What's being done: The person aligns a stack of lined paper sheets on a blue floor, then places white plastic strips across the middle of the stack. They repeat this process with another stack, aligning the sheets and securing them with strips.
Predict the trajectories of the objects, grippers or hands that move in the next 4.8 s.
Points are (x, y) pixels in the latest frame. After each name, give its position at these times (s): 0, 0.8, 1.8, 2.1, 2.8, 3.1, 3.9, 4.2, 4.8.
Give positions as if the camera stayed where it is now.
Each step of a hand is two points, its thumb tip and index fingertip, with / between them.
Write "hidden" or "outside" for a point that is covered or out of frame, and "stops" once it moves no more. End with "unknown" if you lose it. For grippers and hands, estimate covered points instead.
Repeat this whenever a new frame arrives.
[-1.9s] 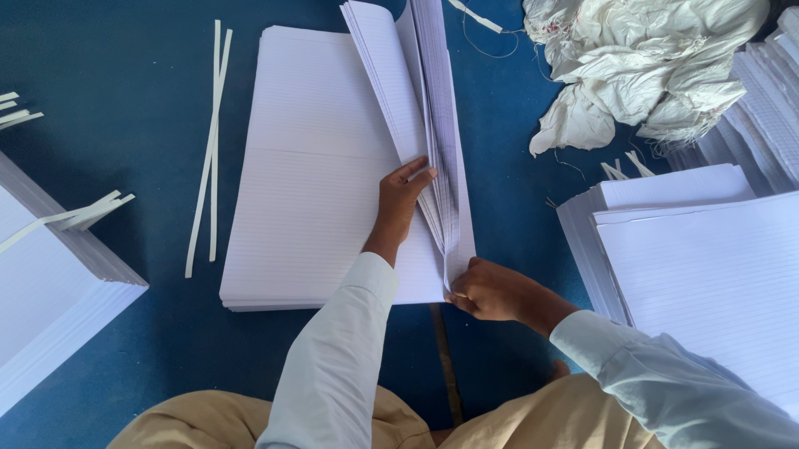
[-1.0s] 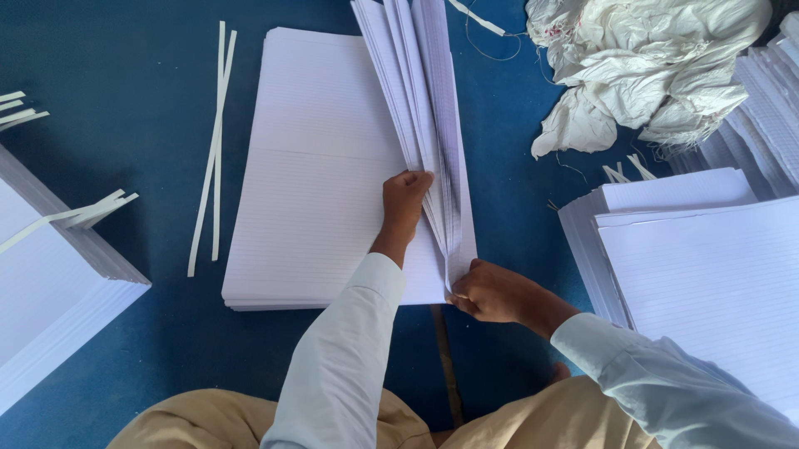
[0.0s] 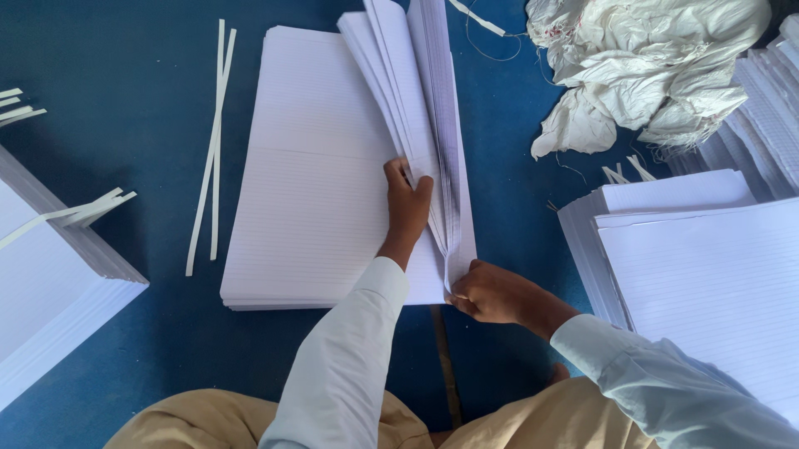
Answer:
left hand: (425, 180)/(410, 162) (443, 170)/(432, 156) (432, 171)/(422, 185) (426, 174)/(421, 145) (439, 160)/(436, 157) (434, 156)/(414, 135) (469, 226)/(470, 207) (466, 229)/(464, 203) (467, 224)/(465, 224)
right hand: (453, 305)/(454, 306) (453, 305)/(455, 306) (452, 305)/(455, 306) (454, 305)/(455, 306) (452, 305)/(458, 306) (457, 289)/(472, 303) (476, 279)/(478, 297) (478, 271)/(484, 292) (478, 275)/(484, 298)

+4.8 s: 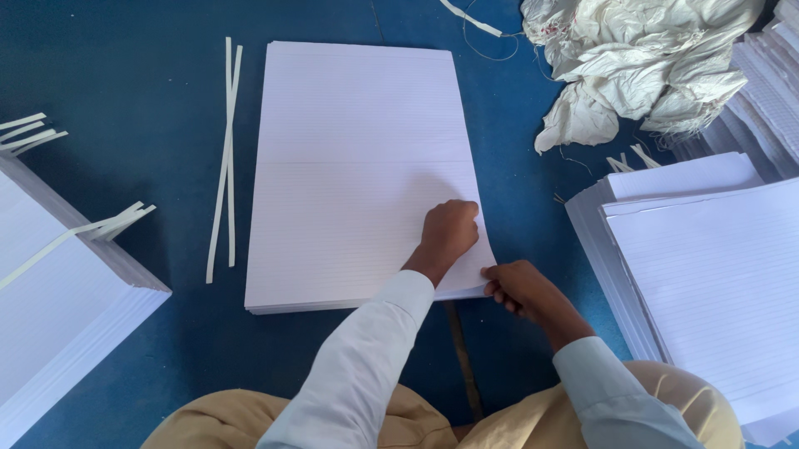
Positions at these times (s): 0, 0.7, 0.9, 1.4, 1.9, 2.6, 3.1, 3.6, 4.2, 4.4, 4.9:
left hand: (471, 221)/(468, 221) (415, 160)/(434, 174) (408, 159)/(431, 172) (391, 156)/(413, 162) (414, 149)/(423, 157) (439, 164)/(412, 154) (431, 175)/(413, 141) (444, 167)/(431, 155) (438, 168)/(440, 166) (437, 169)/(440, 172) (436, 167)/(436, 173)
right hand: (484, 270)/(491, 293) (440, 275)/(449, 277) (465, 290)/(474, 289) (458, 294)/(473, 299) (462, 296)/(467, 299) (458, 297)/(478, 303) stops

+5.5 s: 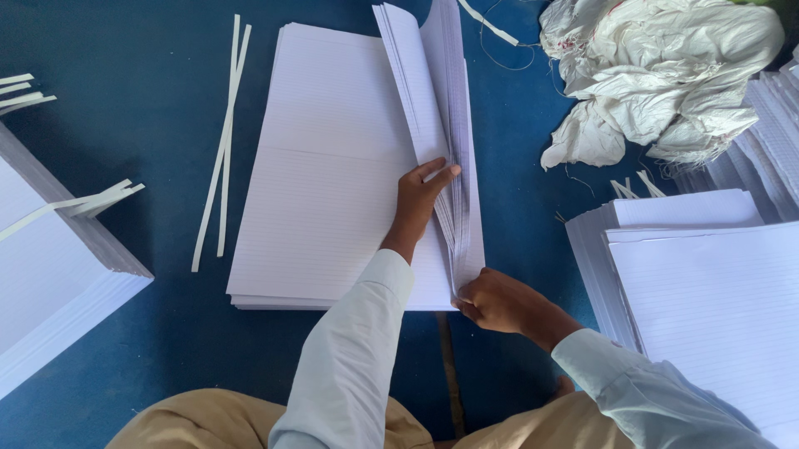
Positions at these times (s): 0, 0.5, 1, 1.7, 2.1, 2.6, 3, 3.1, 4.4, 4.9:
left hand: (455, 171)/(443, 162) (454, 174)/(446, 160) (449, 174)/(445, 161) (442, 172)/(442, 140) (438, 168)/(441, 150) (456, 168)/(443, 156) (449, 169)/(443, 158) (445, 169)/(446, 169) (436, 165)/(443, 158) (457, 168)/(445, 159)

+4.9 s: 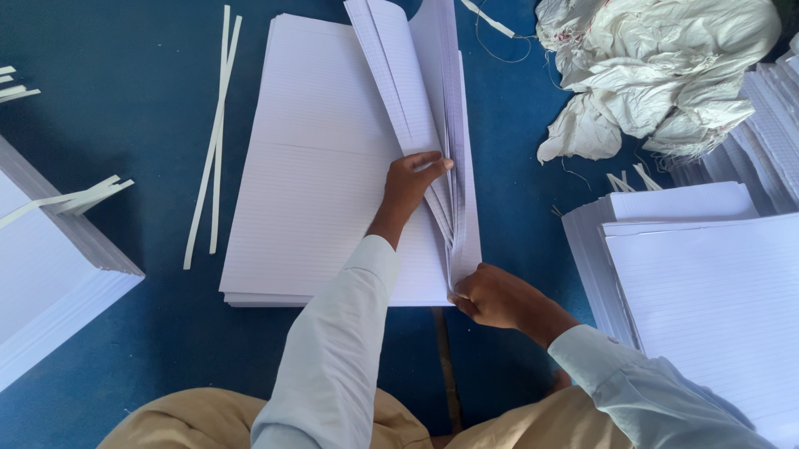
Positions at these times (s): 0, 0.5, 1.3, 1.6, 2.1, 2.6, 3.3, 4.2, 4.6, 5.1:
left hand: (452, 164)/(440, 155) (435, 168)/(423, 130) (456, 167)/(438, 151) (452, 167)/(438, 151) (443, 169)/(438, 153) (430, 170)/(440, 149) (453, 169)/(439, 149) (434, 172)/(429, 125) (455, 163)/(441, 152) (455, 169)/(441, 150)

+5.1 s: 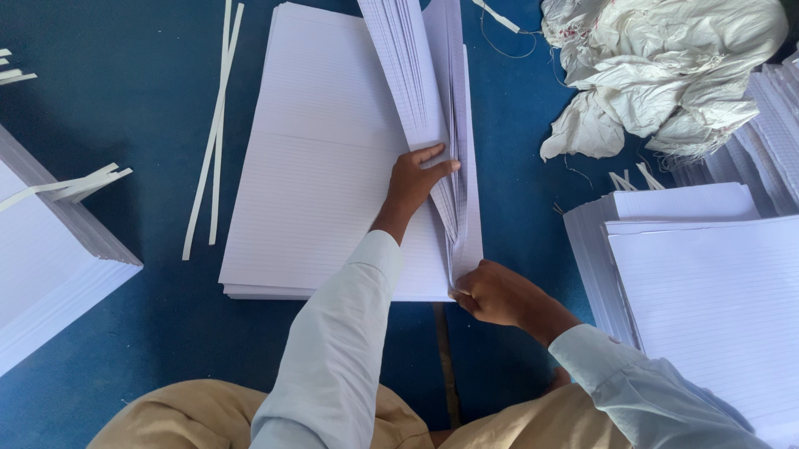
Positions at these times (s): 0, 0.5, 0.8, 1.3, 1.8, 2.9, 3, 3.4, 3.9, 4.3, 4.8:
left hand: (458, 166)/(444, 146) (450, 166)/(443, 148) (439, 168)/(430, 125) (440, 169)/(445, 148) (461, 166)/(444, 147) (443, 171)/(437, 125) (443, 169)/(445, 134) (459, 163)/(447, 149) (462, 167)/(448, 147) (454, 168)/(445, 147) (443, 167)/(449, 149)

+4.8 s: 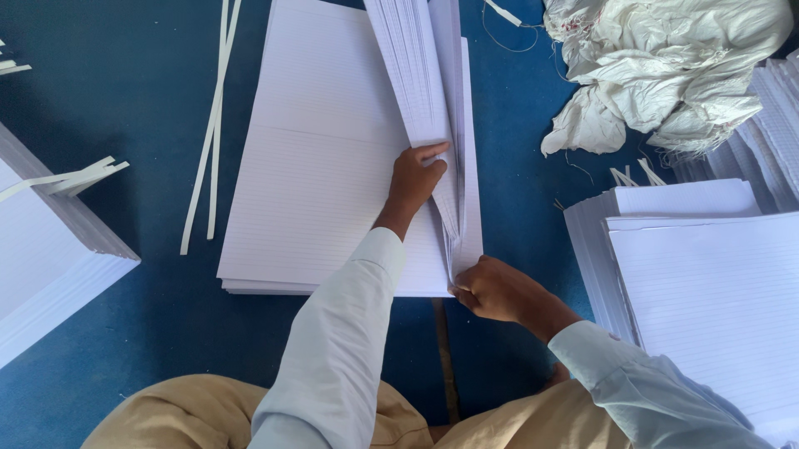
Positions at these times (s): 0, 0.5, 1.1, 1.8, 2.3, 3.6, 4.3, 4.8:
left hand: (443, 162)/(449, 144) (461, 163)/(447, 144) (456, 163)/(446, 144) (441, 165)/(444, 134) (449, 154)/(448, 150) (459, 166)/(448, 147) (453, 167)/(445, 145) (449, 168)/(450, 143)

